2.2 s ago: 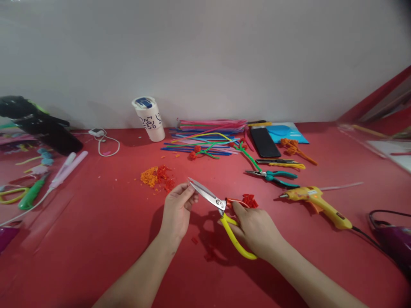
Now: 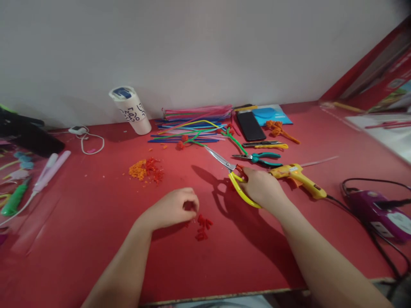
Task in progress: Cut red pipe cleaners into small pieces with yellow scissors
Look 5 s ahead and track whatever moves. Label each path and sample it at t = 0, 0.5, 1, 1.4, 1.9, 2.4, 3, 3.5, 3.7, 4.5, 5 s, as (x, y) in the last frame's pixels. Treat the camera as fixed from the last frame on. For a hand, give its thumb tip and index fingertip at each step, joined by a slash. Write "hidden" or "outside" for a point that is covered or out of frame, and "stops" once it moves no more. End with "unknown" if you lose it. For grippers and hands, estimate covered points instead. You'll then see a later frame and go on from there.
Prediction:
yellow-handled scissors: (232, 172) (227, 172) (214, 186) (216, 184) (215, 185) (209, 192) (208, 192) (208, 192) (208, 192) (218, 178) (218, 180)
short red pipe cleaner piece: (187, 223) (197, 206) (209, 196) (211, 194) (208, 194) (182, 175) (178, 175) (178, 174) (178, 174) (206, 189) (209, 194)
left hand: (192, 213)/(197, 216) (196, 206)/(198, 207) (210, 203)/(206, 196) (198, 191)/(200, 193) (207, 196)/(208, 197) (181, 178)/(180, 177) (179, 177)/(178, 178) (179, 177)/(179, 177) (178, 177)/(178, 176) (204, 192)/(205, 193) (210, 199)/(209, 197)
right hand: (238, 179)/(242, 177) (230, 184)/(232, 184) (213, 199)/(215, 200) (215, 197)/(216, 197) (211, 195)/(218, 197) (211, 200)/(218, 195) (211, 200)/(220, 197) (210, 201)/(220, 198) (211, 201)/(220, 198) (209, 190)/(209, 191) (210, 196)/(215, 196)

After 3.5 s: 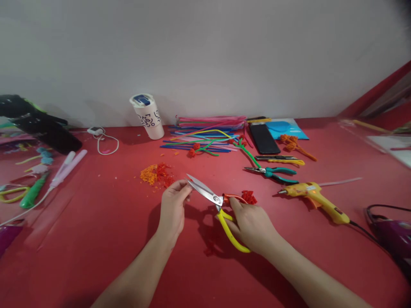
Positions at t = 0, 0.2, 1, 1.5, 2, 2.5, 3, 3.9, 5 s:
yellow-handled scissors: (219, 204) (219, 204) (232, 191) (232, 193) (224, 201) (220, 203) (220, 204) (232, 191) (219, 203)
short red pipe cleaner piece: (191, 183) (191, 183) (219, 202) (222, 207) (198, 184) (191, 183) (191, 184) (218, 203) (195, 187)
left hand: (192, 186)/(192, 187) (191, 186)/(192, 186) (218, 204)/(218, 206) (224, 212)/(222, 210) (199, 188)/(197, 186) (193, 187)/(192, 187) (194, 186)/(194, 185) (218, 204)/(219, 203) (198, 190)/(195, 188)
right hand: (221, 214)/(231, 211) (222, 214)/(232, 211) (223, 203)/(222, 203) (224, 209)/(229, 210) (222, 215)/(231, 208) (222, 214)/(232, 211) (222, 214)/(232, 212) (223, 205)/(225, 205) (219, 215)/(230, 212)

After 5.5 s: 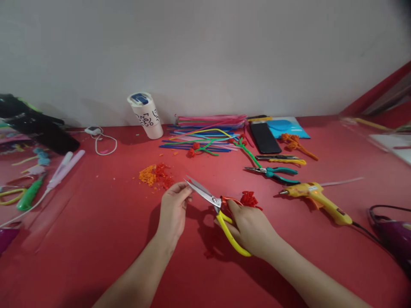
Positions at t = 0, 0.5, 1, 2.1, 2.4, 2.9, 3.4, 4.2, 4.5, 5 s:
yellow-handled scissors: (217, 205) (218, 206) (218, 205) (226, 199) (220, 205) (220, 206) (219, 206) (227, 196) (232, 197) (235, 192)
short red pipe cleaner piece: (190, 186) (190, 185) (190, 183) (209, 195) (191, 186) (190, 185) (190, 184) (209, 195) (223, 212) (221, 211)
left hand: (192, 189)/(191, 187) (192, 188)/(191, 187) (192, 187)/(190, 186) (210, 198)/(208, 195) (194, 188)/(192, 186) (192, 187)/(191, 189) (192, 186)/(191, 187) (210, 200)/(209, 198) (226, 217)/(223, 218) (215, 204)/(216, 211)
right hand: (220, 217)/(231, 216) (221, 218)/(231, 215) (223, 215)/(233, 217) (223, 211)/(235, 213) (219, 220)/(229, 212) (223, 217)/(231, 210) (224, 218)/(233, 214) (225, 210)/(232, 211) stops

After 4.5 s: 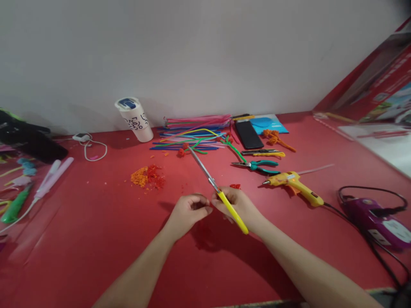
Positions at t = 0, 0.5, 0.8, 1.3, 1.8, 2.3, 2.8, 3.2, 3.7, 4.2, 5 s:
yellow-handled scissors: (218, 190) (220, 185) (233, 177) (230, 178) (225, 180) (221, 183) (210, 192) (216, 188) (213, 191) (215, 193) (208, 199)
short red pipe cleaner piece: hidden hidden hidden (201, 227) (202, 223) (202, 219) (206, 201) (209, 203) (210, 203) (191, 184) (180, 182)
left hand: (213, 208)/(211, 209) (203, 198)/(205, 204) (188, 190)/(185, 192) (193, 199)/(195, 202) unknown
right hand: (214, 205)/(216, 204) (214, 202)/(215, 202) (232, 189)/(235, 192) (236, 188)/(240, 190) (232, 192)/(235, 190) (230, 196)/(232, 194) (210, 205)/(215, 205) (214, 204)/(217, 204) (214, 205)/(218, 206) (213, 204)/(221, 202) (210, 209)/(220, 205)

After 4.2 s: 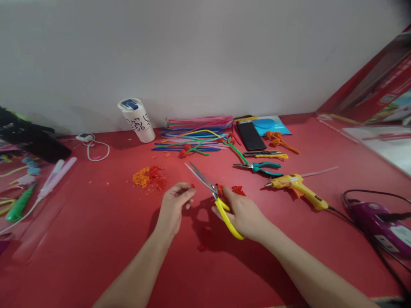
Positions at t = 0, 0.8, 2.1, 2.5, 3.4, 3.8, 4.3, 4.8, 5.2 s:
yellow-handled scissors: (216, 195) (209, 201) (220, 188) (219, 192) (209, 200) (210, 201) (210, 200) (224, 186) (218, 190)
short red pipe cleaner piece: (193, 186) (182, 184) (207, 197) (212, 203) (181, 182) (181, 182) (181, 181) (211, 204) (213, 204)
left hand: (194, 191)/(192, 190) (183, 185)/(182, 185) (206, 200)/(207, 201) (215, 208)/(212, 206) (183, 184)/(183, 183) (182, 184)/(182, 185) (182, 184)/(183, 183) (212, 208)/(214, 209) (215, 209)/(213, 206)
right hand: (215, 206)/(223, 204) (212, 211)/(221, 207) (212, 199)/(214, 202) (214, 205)/(217, 205) (210, 213)/(223, 209) (212, 211)/(223, 207) (212, 209)/(224, 208) (215, 201)/(214, 200) (217, 206)/(220, 206)

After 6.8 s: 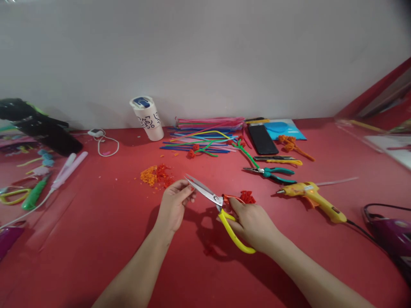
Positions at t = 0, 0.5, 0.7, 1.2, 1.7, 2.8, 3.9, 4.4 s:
yellow-handled scissors: (220, 204) (229, 195) (235, 194) (229, 194) (220, 202) (218, 204) (228, 195) (229, 196)
short red pipe cleaner piece: (191, 184) (214, 201) (223, 212) (223, 208) (196, 186) (189, 184) (223, 211) (224, 209)
left hand: (194, 186)/(193, 187) (213, 203)/(213, 202) (224, 216)/(224, 215) (221, 212)/(223, 212) (198, 189)/(195, 188) (190, 186)/(190, 187) (225, 216)/(224, 216) (224, 211)/(223, 217)
right hand: (221, 215)/(233, 214) (223, 207)/(226, 207) (225, 211)/(225, 207) (227, 210)/(229, 210) (220, 218)/(229, 209) (221, 213)/(232, 211) (225, 210)/(231, 210) (225, 212)/(228, 212)

